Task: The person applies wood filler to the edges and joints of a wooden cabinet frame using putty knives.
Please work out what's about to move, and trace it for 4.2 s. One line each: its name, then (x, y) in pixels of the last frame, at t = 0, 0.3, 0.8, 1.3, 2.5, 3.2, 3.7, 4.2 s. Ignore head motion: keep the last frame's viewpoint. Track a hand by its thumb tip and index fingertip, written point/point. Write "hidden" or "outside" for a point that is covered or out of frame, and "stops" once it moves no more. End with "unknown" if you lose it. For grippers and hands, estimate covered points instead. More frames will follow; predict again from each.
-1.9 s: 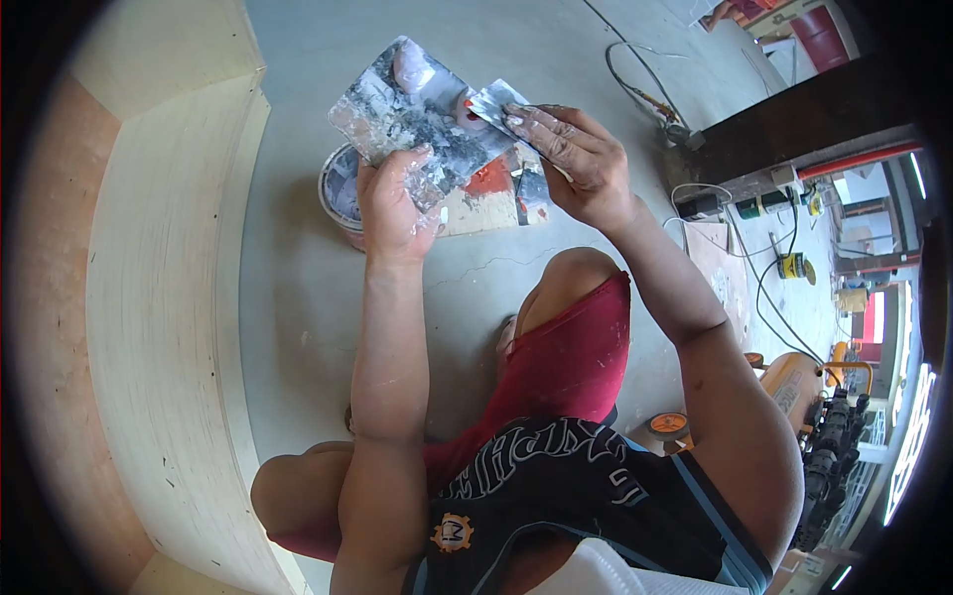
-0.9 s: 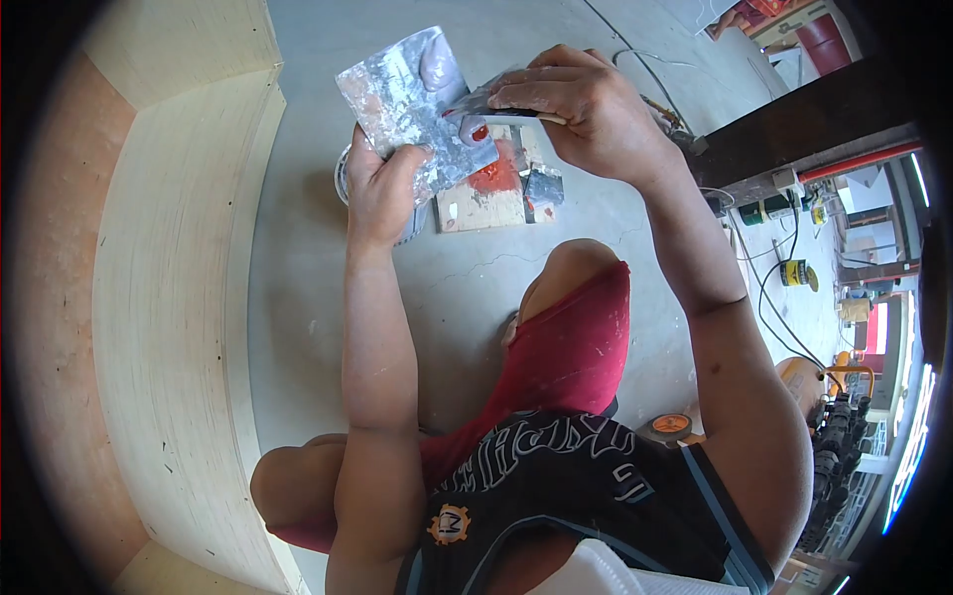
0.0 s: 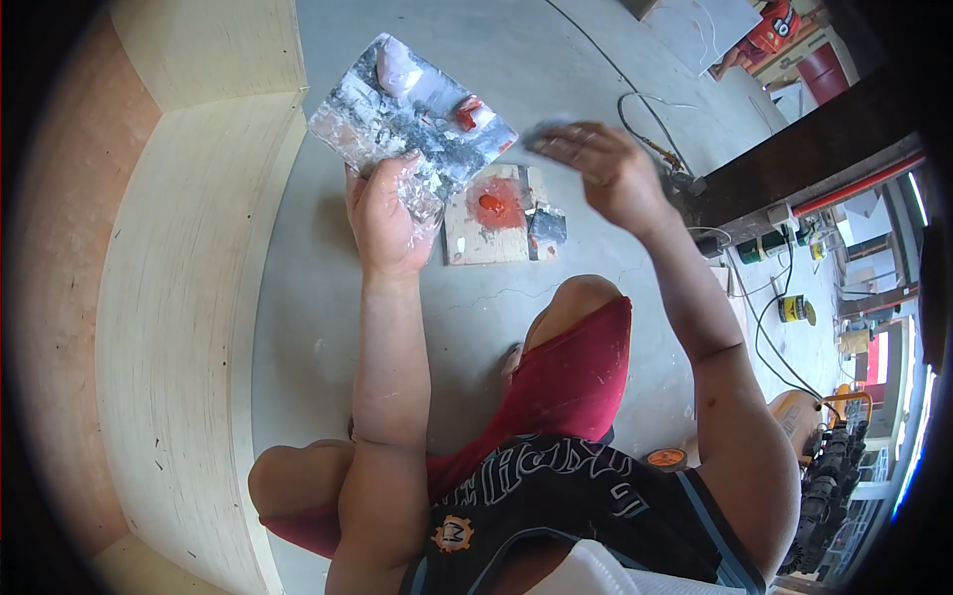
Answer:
wide filler-crusted metal scraper: (410, 122) (420, 124) (428, 124) (417, 129) (386, 108) outside hidden hidden
narrower dark metal putty knife: (551, 138) (556, 92) (546, 87) (533, 138) (539, 110) hidden hidden hidden
left hand: (404, 156)/(398, 113) (418, 152)/(397, 111) (421, 149)/(411, 117) (405, 161)/(404, 126) (384, 146)/(377, 106) outside unknown
right hand: (585, 153)/(546, 136) (611, 121)/(551, 109) (605, 138)/(542, 126) (562, 186)/(537, 148) (573, 136)/(536, 120) unknown

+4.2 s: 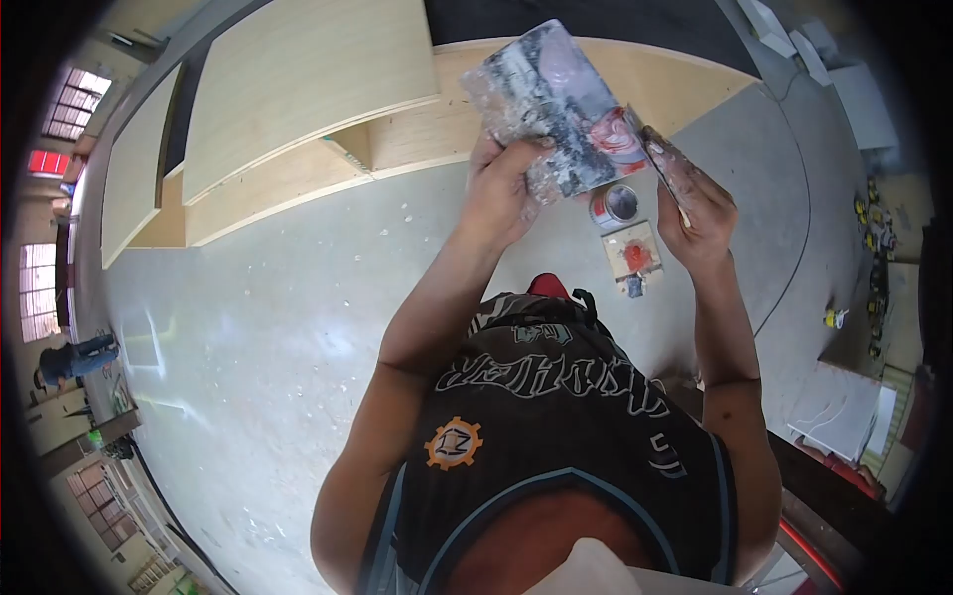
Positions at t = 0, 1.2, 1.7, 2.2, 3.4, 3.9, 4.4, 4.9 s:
wide filler-crusted metal scraper: (549, 109) (246, 206) (227, 206) (245, 178) (267, 183) (280, 188) (283, 183) (291, 183)
narrower dark metal putty knife: (651, 152) (306, 187) (260, 200) (266, 212) (280, 222) (300, 240) (295, 235) (296, 231)
left hand: (460, 180)/(456, 127) (253, 230)/(243, 201) (227, 234)/(230, 198) (243, 206)/(252, 173) (267, 211)/(269, 177) (270, 204)/(279, 171) (278, 205)/(288, 170) (284, 200)/(296, 168)
right hand: (617, 211)/(588, 176) (315, 183)/(293, 180) (303, 229)/(258, 218) (282, 248)/(260, 224) (293, 249)/(277, 229) (306, 260)/(291, 250) (310, 277)/(286, 246) (307, 270)/(288, 244)

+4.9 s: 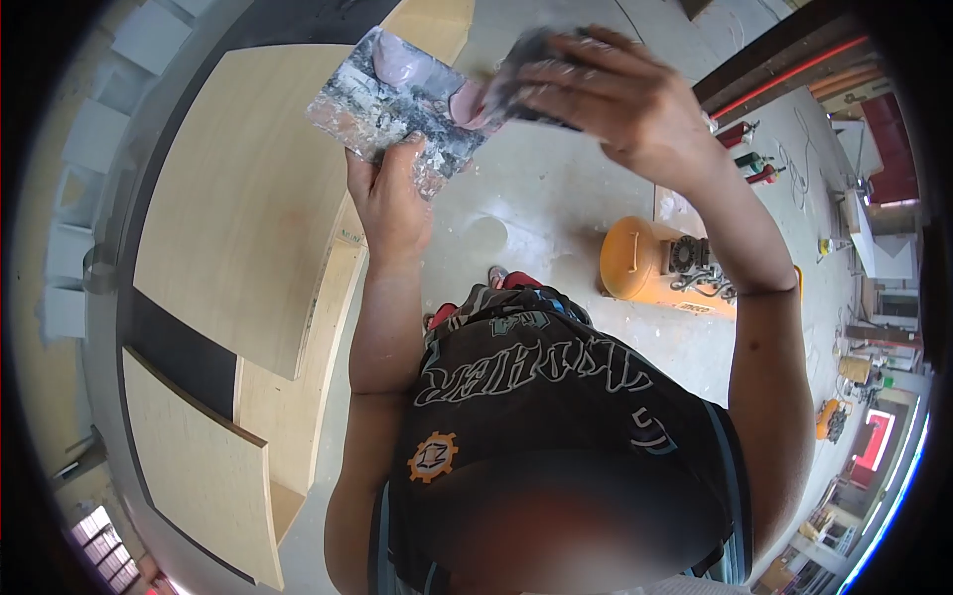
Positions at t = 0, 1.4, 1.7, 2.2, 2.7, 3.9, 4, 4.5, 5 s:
wide filler-crusted metal scraper: (399, 110) (376, 116) (347, 125) (294, 151) (290, 164) (286, 130) (288, 128) stops
narrower dark metal putty knife: (526, 77) (475, 106) (497, 89) (437, 148) (413, 140) (438, 91) (436, 89) (423, 89) (436, 84)
left hand: (412, 139)/(383, 98) (372, 149)/(361, 116) (359, 160)/(339, 121) (307, 185)/(272, 150) (289, 193)/(275, 161) (274, 138)/(292, 119) (275, 137)/(294, 118) (283, 132)/(305, 115) (280, 135)/(303, 120)
right hand: (590, 104)/(541, 92) (522, 138)/(491, 116) (555, 112)/(507, 93) (496, 151)/(445, 150) (465, 148)/(421, 139) (434, 104)/(441, 94) (431, 101)/(439, 90) (419, 108)/(427, 88) (445, 99)/(443, 87)

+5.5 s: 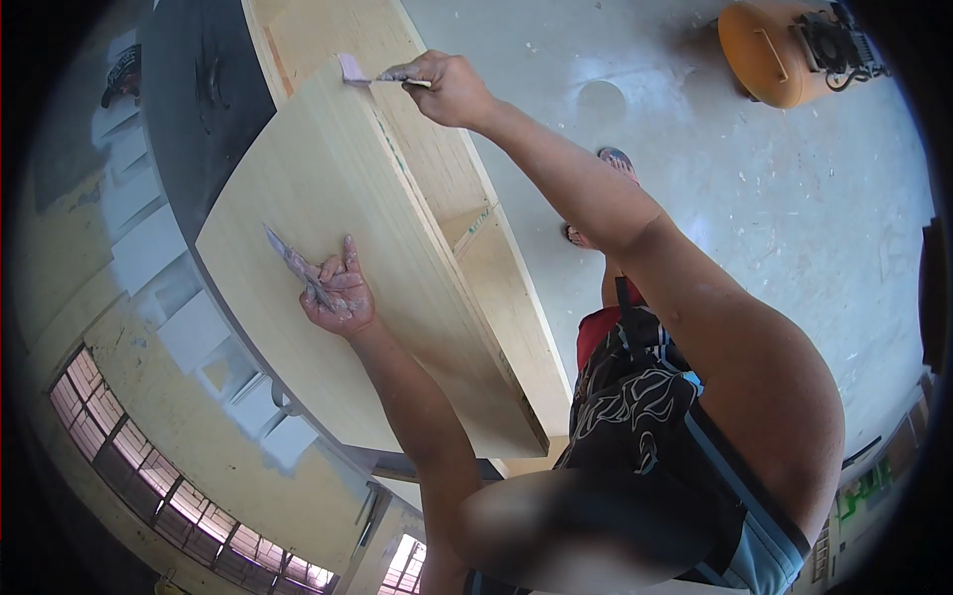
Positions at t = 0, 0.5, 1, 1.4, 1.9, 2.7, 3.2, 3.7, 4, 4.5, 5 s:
wide filler-crusted metal scraper: (301, 268) (304, 268) (308, 235) (310, 277) (335, 263) (347, 257) (348, 256) (325, 396) (435, 543) (447, 574) (562, 517)
narrower dark metal putty knife: (381, 80) (400, 62) (367, 172) (338, 58) (410, 82) (377, 58) (409, 78) (347, 396) (493, 494) (413, 553) (517, 436)
left hand: (310, 287)/(293, 247) (305, 289)/(293, 247) (309, 276)/(297, 233) (322, 309)/(305, 274) (343, 298)/(330, 266) (353, 287)/(347, 260) (354, 289)/(347, 260) (360, 416)/(321, 394) (462, 541)/(427, 539) (468, 581)/(448, 567) (574, 516)/(566, 515)
right hand: (410, 88)/(387, 78) (422, 69)/(409, 56) (436, 163)/(380, 173) (359, 45)/(348, 48) (441, 76)/(404, 76) (399, 72)/(384, 59) (436, 88)/(422, 78) (434, 372)/(367, 413) (516, 480)/(494, 504) (417, 540)/(409, 564) (514, 426)/(505, 434)

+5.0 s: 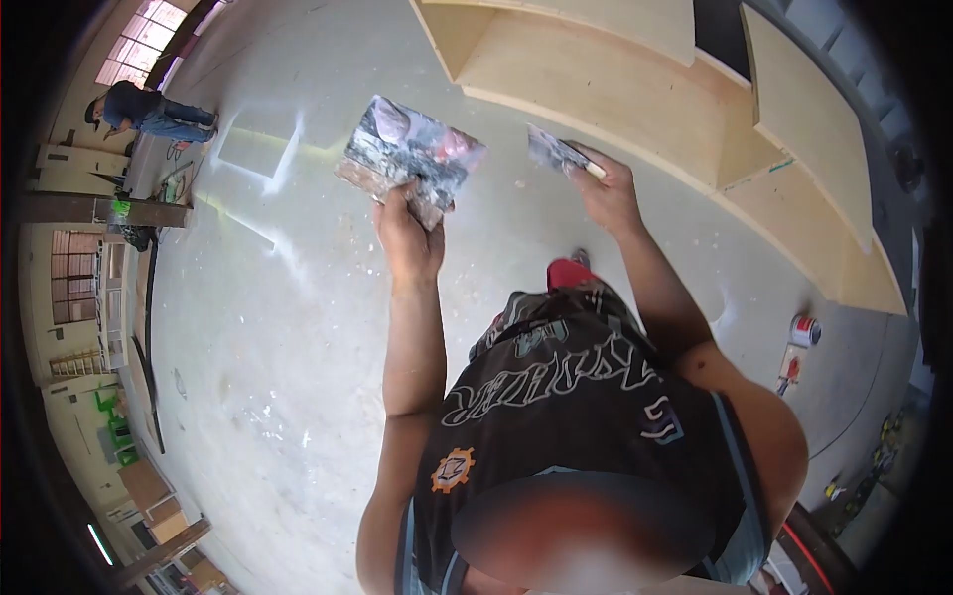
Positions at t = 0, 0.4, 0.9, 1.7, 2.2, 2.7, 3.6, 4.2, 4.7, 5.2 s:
wide filler-crusted metal scraper: (408, 155) (246, 193) (313, 35) outside outside outside outside outside outside (612, 16)
narrower dark metal putty knife: (555, 150) (311, 157) (436, 127) (753, 156) (734, 143) (754, 158) (722, 123) (753, 159) (684, 111) (631, 51)
left hand: (409, 180)/(403, 159) (255, 230)/(247, 193) (295, 62)/(311, 35) outside outside outside outside outside outside outside/(611, 14)
right hand: (575, 161)/(566, 139) (402, 176)/(318, 169) (479, 170)/(453, 136) (739, 150)/(753, 161) (710, 158)/(730, 158) (725, 168)/(750, 166) (682, 109)/(715, 123) (723, 170)/(748, 165) (653, 132)/(687, 118) (586, 94)/(623, 58)

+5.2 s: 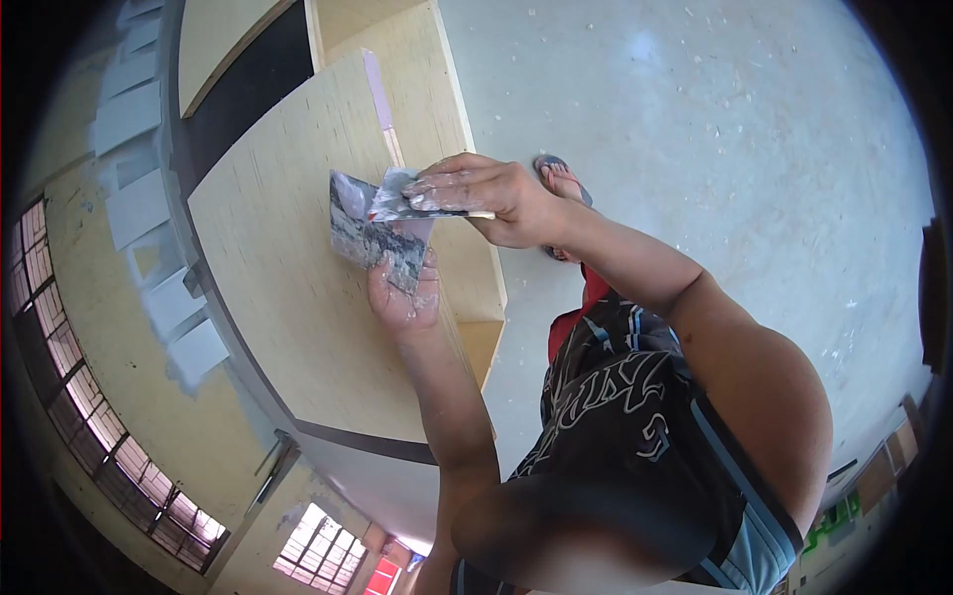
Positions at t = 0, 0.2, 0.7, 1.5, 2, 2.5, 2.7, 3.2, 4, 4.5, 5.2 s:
wide filler-crusted metal scraper: (378, 231) (343, 269) (332, 302) (350, 261) (346, 280) (341, 282) (349, 284) (336, 305) (422, 105) hidden outside
narrower dark metal putty knife: (408, 195) (426, 184) (390, 58) (413, 66) (384, 63) (409, 91) (418, 161) (435, 137) outside hidden hidden
left hand: (380, 269)/(375, 233) (353, 300)/(343, 261) (340, 334)/(328, 295) (358, 293)/(344, 249) (360, 310)/(344, 274) (349, 314)/(336, 274) (356, 318)/(340, 275) (345, 341)/(333, 303) (485, 157)/(435, 93) unknown
right hand: (472, 206)/(425, 196) (472, 185)/(424, 187) (413, 69)/(399, 57) (434, 79)/(422, 67) (411, 81)/(394, 68) (419, 103)/(401, 87) (448, 171)/(423, 157) (322, 47)/(323, 43) (692, 33)/(608, 21) unknown

